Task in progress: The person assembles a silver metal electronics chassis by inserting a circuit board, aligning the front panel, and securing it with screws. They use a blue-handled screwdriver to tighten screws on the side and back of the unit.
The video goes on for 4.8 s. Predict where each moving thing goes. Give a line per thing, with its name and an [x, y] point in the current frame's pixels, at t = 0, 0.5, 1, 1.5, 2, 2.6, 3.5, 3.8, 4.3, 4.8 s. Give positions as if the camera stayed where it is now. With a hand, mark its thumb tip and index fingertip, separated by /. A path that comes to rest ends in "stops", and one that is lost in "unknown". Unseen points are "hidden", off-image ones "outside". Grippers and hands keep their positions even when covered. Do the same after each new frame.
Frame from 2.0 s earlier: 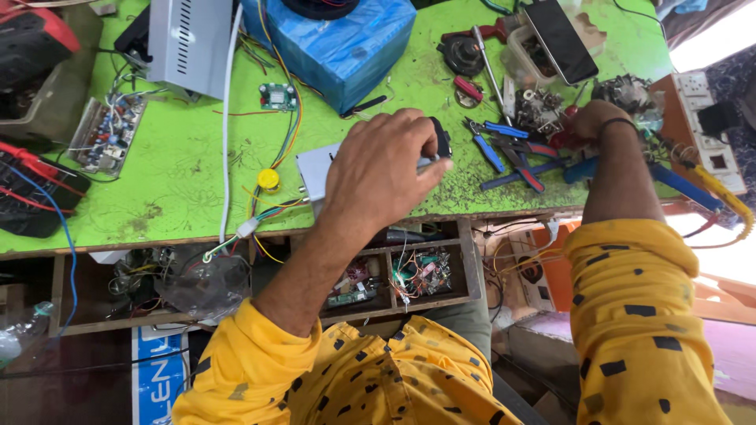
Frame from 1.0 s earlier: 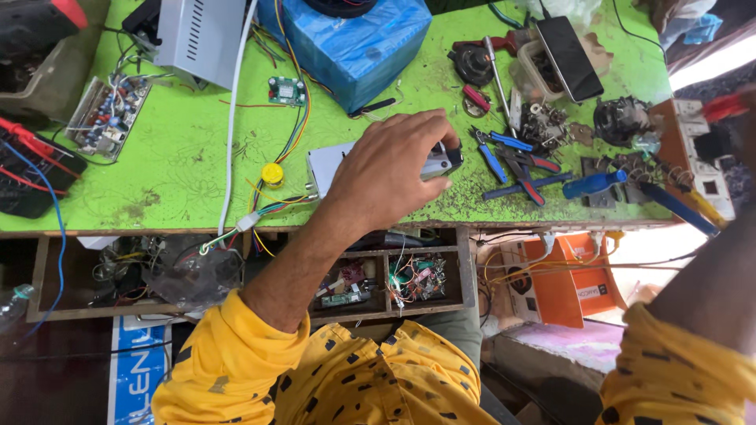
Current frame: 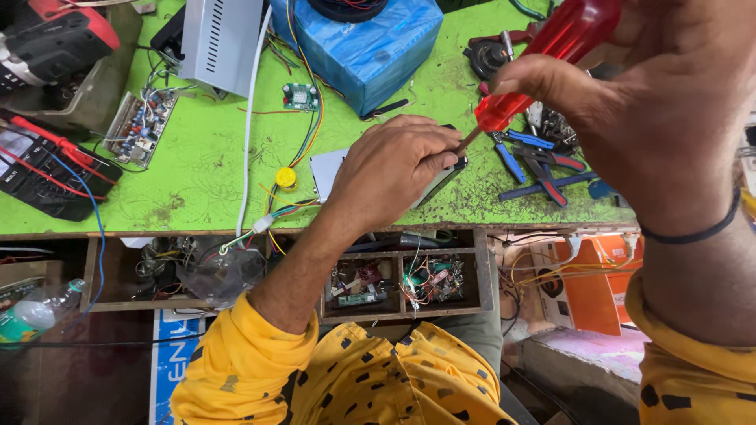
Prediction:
red-handled screwdriver: [534, 68] [528, 65] [509, 65] [495, 61] [580, 186] [509, 364] [381, 335] [401, 334] [649, 289] [575, 70]
left hand: [455, 161]/[455, 147] [455, 161]/[454, 148] [447, 163]/[448, 152] [449, 167]/[448, 155] [496, 244]/[501, 155] [240, 299]/[239, 293] [285, 278]/[324, 309] [379, 309]/[397, 333] [494, 300]/[495, 234] [464, 161]/[460, 150]
right hand: [524, 78]/[570, 25] [511, 66]/[540, 23] [514, 44]/outside [491, 82]/[535, 15] [586, 208]/[672, 154] [484, 392]/[473, 365] [385, 361]/[380, 311] [388, 344]/[411, 315] [728, 290]/[664, 259] [565, 70]/outside

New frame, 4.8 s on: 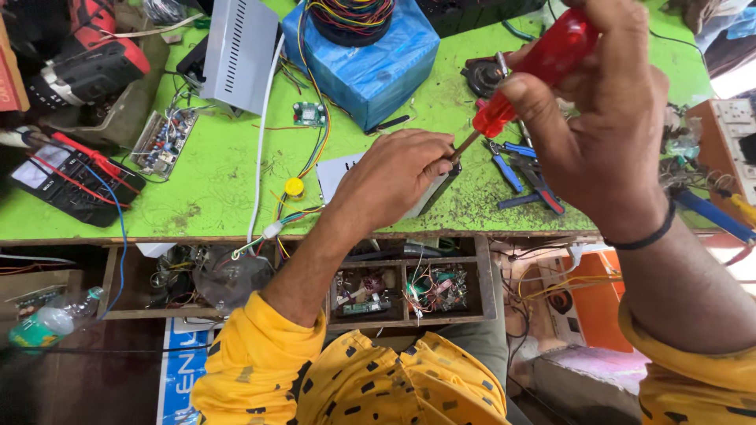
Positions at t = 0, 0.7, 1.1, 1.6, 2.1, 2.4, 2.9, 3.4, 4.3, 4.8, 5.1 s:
silver metal chassis with black front panel: [378, 179] [376, 175] [375, 174] [374, 174] [380, 177] [370, 179] [316, 201] [427, 196] [428, 177] [427, 159] [432, 165]
red-handled screwdriver: [526, 83] [501, 86] [502, 84] [500, 89] [554, 110] [482, 197] [467, 170] [464, 163] stops
left hand: [449, 168]/[446, 158] [451, 176]/[451, 155] [454, 166]/[452, 150] [452, 168]/[452, 151] [455, 206]/[439, 126] [429, 202]/[400, 142] [221, 190]/[233, 182] [400, 208]/[362, 128] [432, 219]/[416, 141] [410, 177]/[393, 104] [416, 179]/[405, 125]
right hand: [519, 83]/[575, 17] [509, 80]/[542, 15] [499, 78]/[538, 38] [512, 69]/[533, 36] [522, 120]/[612, 65] [468, 222]/[498, 228] [467, 210]/[470, 186] [441, 250]/[465, 203] [557, 209]/[564, 205] [562, 201]/[565, 198] [598, 167]/[601, 167]

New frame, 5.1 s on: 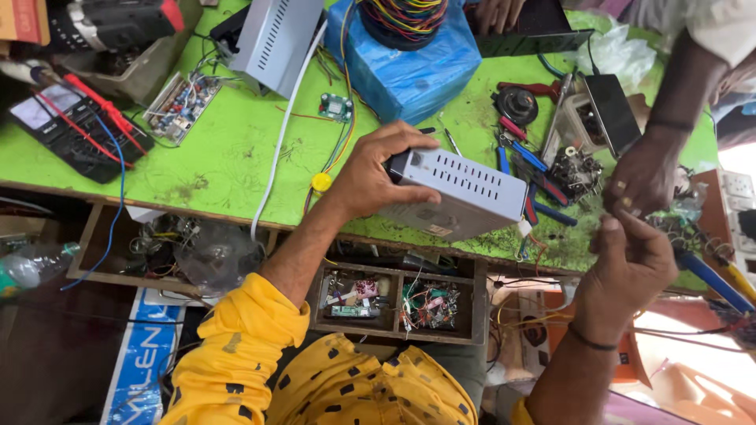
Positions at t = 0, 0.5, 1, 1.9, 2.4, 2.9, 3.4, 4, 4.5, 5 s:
silver metal chassis with black front panel: [455, 191] [446, 181] [437, 188] [436, 192] [440, 189] [439, 193] [450, 185] [461, 187] stops
red-handled screwdriver: [451, 141] hidden hidden hidden hidden hidden hidden hidden [673, 121] [545, 70]
left hand: [435, 202]/[434, 146] [440, 186]/[439, 133] [436, 184]/[437, 134] [439, 184]/[440, 130] [438, 181]/[441, 129] [436, 183]/[438, 132] [440, 188]/[438, 135] [443, 193]/[441, 136] [444, 187]/[442, 152] [444, 191]/[445, 166]
right hand: [611, 222]/[614, 222] [454, 163]/[449, 153] [424, 169]/[421, 158] [439, 173]/[419, 160] [429, 164]/[423, 156] [413, 167]/[428, 160] [487, 151]/[493, 145] [497, 210]/[499, 200] [723, 141]/[713, 118] [560, 73]/[605, 1]

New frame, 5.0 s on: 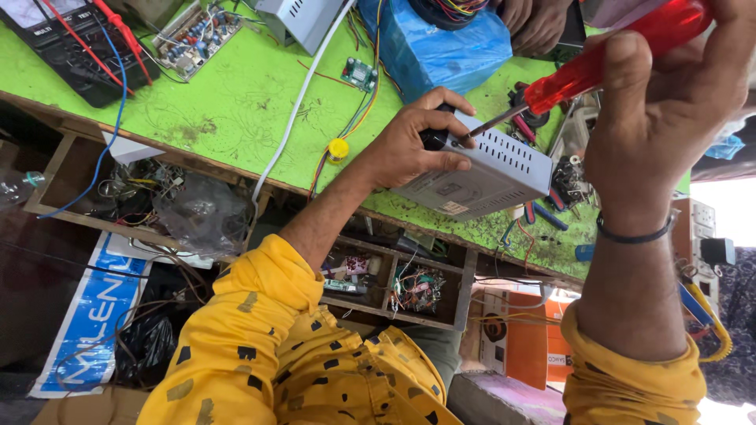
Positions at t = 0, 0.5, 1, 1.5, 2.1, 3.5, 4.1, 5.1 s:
red-handled screwdriver: [585, 71] [612, 67] [678, 109] outside [738, 342] [560, 54] [556, 60] [558, 49]
left hand: [468, 172]/[472, 148] [468, 171]/[472, 134] [464, 157]/[467, 147] [560, 264]/[551, 264] [514, 238]/[514, 218] [476, 170]/[473, 144] stops
right hand: [620, 71]/[683, 7] [677, 55]/[669, 45] [749, 123]/[708, 110] outside/[749, 403] outside/[735, 363] [617, 44]/outside [638, 11]/outside [662, 18]/[642, 9]

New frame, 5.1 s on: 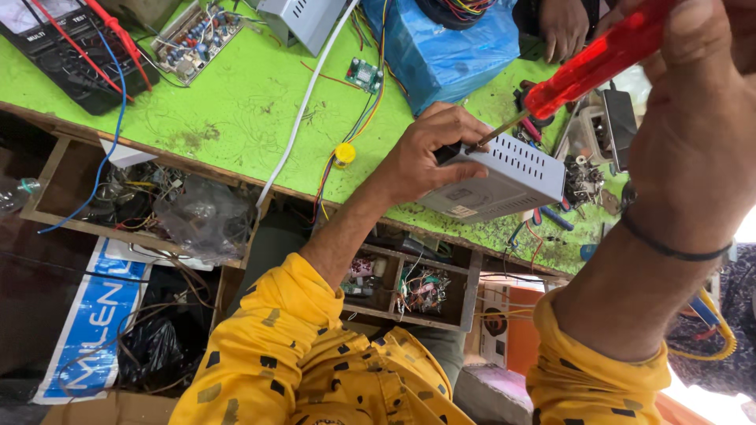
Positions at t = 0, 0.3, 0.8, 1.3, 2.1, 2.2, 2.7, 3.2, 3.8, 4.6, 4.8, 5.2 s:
silver metal chassis with black front panel: [496, 176] [496, 177] [497, 179] [443, 164] [444, 171] [447, 172] [446, 162] [441, 153] [438, 153] [442, 155] stops
red-handled screwdriver: [579, 73] [574, 80] outside [599, 286] [559, 215] stops
left hand: [485, 178]/[485, 151] [484, 180]/[483, 153] [502, 202]/[501, 158] [515, 234]/[517, 194] [491, 257]/[512, 214] [491, 252]/[513, 214] [480, 192]/[500, 163] [468, 151]/[480, 124] [467, 146]/[474, 124] [467, 139]/[475, 119] [463, 131]/[473, 111] [479, 139]/[480, 106]
right hand: [687, 41]/[664, 27] [669, 31]/[653, 19] [718, 247]/outside [539, 287]/[560, 299] [547, 245]/[550, 243] [546, 244]/[548, 242] [539, 241]/[540, 239] [537, 235]/[539, 234] [535, 230]/[541, 233] [533, 254]/[536, 255] [503, 252]/[505, 245] [514, 146]/[525, 137]

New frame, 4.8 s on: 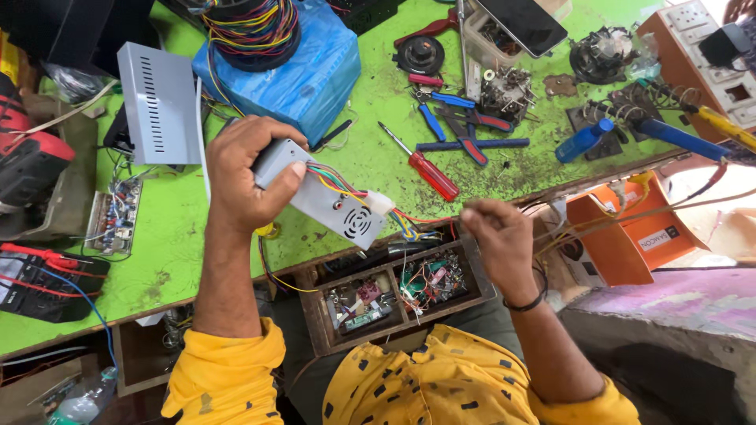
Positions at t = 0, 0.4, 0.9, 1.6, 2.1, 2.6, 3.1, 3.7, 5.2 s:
silver metal chassis with black front panel: [314, 187] [320, 186] [316, 185] [311, 191] [314, 192] [320, 187] [325, 164] [331, 162] [320, 160]
red-handled screwdriver: [426, 169] [426, 169] [426, 169] [426, 169] [426, 169] [426, 169] [431, 168] [535, 238] [480, 241]
small dark screw: hidden [334, 132] [322, 144] [326, 149] [350, 156] [364, 155] hidden hidden hidden
left hand: [299, 167]/[297, 144] [324, 160]/[299, 136] [314, 157]/[296, 144] [317, 161]/[304, 150] [332, 164]/[321, 153] [348, 164]/[336, 149] [406, 186]/[392, 157] [430, 206]/[397, 173] [398, 188]/[390, 172]
right hand: [464, 213]/[464, 204] [348, 149]/[348, 136] [331, 158]/[327, 147] [333, 157]/[340, 156] [345, 163]/[359, 158] [365, 162]/[372, 157] [443, 184]/[455, 165] [545, 261]/[559, 233] [503, 255]/[513, 265]

